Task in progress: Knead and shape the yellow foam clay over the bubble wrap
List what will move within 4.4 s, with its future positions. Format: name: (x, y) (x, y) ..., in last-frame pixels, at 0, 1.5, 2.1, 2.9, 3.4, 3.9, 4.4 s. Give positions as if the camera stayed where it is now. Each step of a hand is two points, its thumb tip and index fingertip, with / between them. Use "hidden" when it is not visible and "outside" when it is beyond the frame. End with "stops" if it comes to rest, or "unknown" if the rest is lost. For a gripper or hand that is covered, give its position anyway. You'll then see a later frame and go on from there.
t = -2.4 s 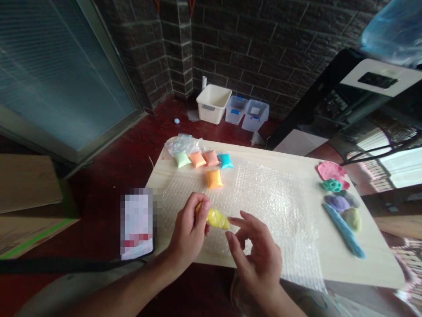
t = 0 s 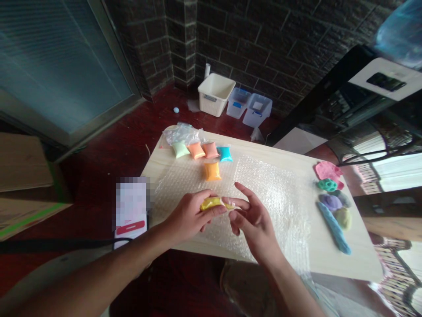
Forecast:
yellow foam clay in clear packet: (212, 203) (216, 208) (216, 211) (224, 195) (221, 192) (225, 211) (224, 206)
left hand: (226, 209)/(219, 209) (215, 189)/(213, 216) (211, 191)/(208, 213) (216, 191)/(213, 196) (213, 187)/(208, 192) (217, 204)/(219, 211) (228, 214)/(228, 201)
right hand: (232, 208)/(235, 186) (230, 217)/(235, 196) (223, 222)/(227, 191) (229, 210)/(233, 194) (233, 204)/(237, 192) (232, 209)/(227, 194) (230, 213)/(231, 202)

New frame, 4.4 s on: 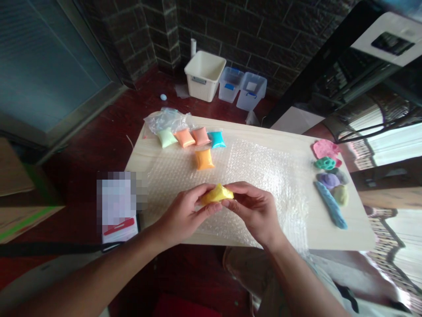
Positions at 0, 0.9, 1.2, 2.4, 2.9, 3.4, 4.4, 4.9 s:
yellow foam clay in clear packet: (217, 195) (215, 200) (214, 192) (209, 188) (212, 196) (210, 191) (217, 199) (221, 192)
left hand: (222, 204)/(222, 190) (225, 207)/(222, 205) (221, 198)/(215, 204) (217, 192)/(210, 198) (220, 197)/(213, 208) (218, 190)/(214, 190) (211, 185)/(217, 190) (211, 185)/(212, 194)
right hand: (223, 202)/(225, 190) (221, 200)/(223, 199) (227, 191)/(224, 187) (229, 194)/(226, 195) (221, 197)/(221, 202) (225, 190)/(227, 201) (230, 184)/(234, 205) (234, 182)/(232, 199)

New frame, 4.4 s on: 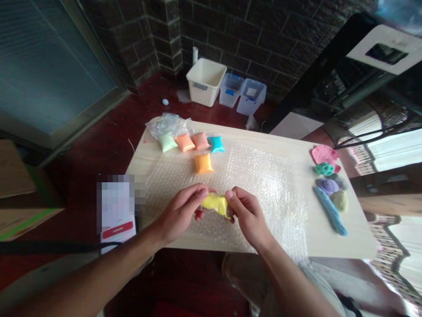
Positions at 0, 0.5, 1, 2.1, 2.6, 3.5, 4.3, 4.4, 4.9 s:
yellow foam clay in clear packet: (215, 203) (219, 197) (214, 192) (212, 193) (213, 192) (214, 191) (206, 186) (206, 186) (210, 192)
left hand: (210, 189)/(215, 195) (209, 190)/(211, 199) (202, 183)/(205, 193) (201, 181)/(203, 195) (200, 181)/(203, 193) (207, 187)/(199, 178) (201, 185)/(189, 175) (201, 185)/(189, 174) (204, 191)/(192, 179)
right hand: (228, 189)/(232, 210) (233, 187)/(231, 204) (224, 195)/(223, 217) (219, 200)/(214, 213) (223, 196)/(219, 210) (214, 205)/(214, 217) (212, 202)/(213, 213) (209, 205)/(210, 214) (206, 212)/(206, 222)

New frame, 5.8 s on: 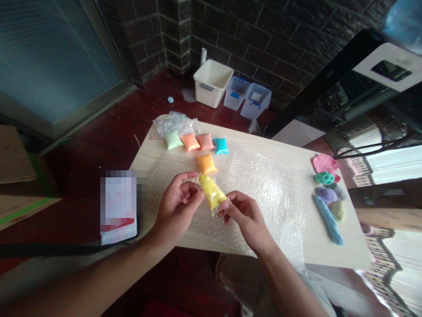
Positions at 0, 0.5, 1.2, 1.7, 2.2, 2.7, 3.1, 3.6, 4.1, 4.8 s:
yellow foam clay in clear packet: (212, 193) (213, 192) (213, 199) (217, 197) (213, 200) (226, 223) (222, 230) (234, 223) (219, 218) (223, 220)
left hand: (206, 189)/(198, 175) (206, 189)/(198, 177) (206, 182)/(209, 182) (210, 186)/(211, 185) (211, 187)/(211, 189) (219, 206)/(219, 210) (219, 210)/(216, 213) (217, 218)/(220, 202) (207, 205)/(210, 200) (204, 211)/(207, 195)
right hand: (220, 203)/(220, 209) (219, 206)/(219, 215) (222, 206)/(219, 219) (224, 206)/(224, 213) (230, 200)/(222, 201) (246, 225)/(236, 224) (239, 240)/(238, 236) (252, 216)/(245, 227) (239, 226)/(230, 237) (234, 246)/(227, 267)

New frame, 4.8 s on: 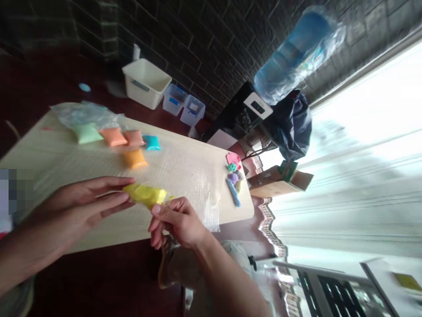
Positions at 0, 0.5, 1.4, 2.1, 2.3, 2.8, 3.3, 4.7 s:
left hand: (127, 193)/(132, 181) (133, 191)/(139, 187) (130, 203)/(141, 191) (128, 189)/(132, 183) (128, 191)/(132, 184) (128, 191)/(133, 186) (129, 193)/(134, 189) (129, 190)/(132, 189)
right hand: (151, 206)/(149, 229) (145, 217)/(151, 245) (156, 198)/(160, 212) (160, 191)/(151, 213) (153, 200)/(153, 216) (151, 206)/(156, 214) (154, 204)/(154, 220) (148, 207)/(150, 218)

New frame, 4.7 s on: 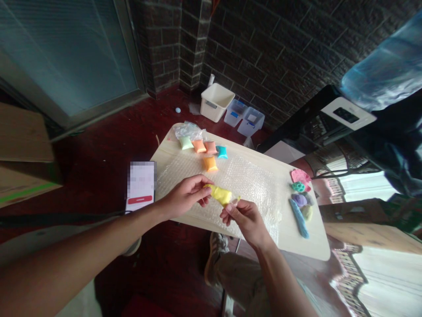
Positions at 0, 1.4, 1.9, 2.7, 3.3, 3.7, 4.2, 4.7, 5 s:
right hand: (226, 206)/(224, 216) (225, 211)/(214, 221) (225, 207)/(224, 219) (225, 204)/(220, 211) (222, 213)/(227, 223) (222, 213)/(220, 224) (220, 213)/(212, 222) (217, 214)/(222, 222) (221, 211)/(223, 223)

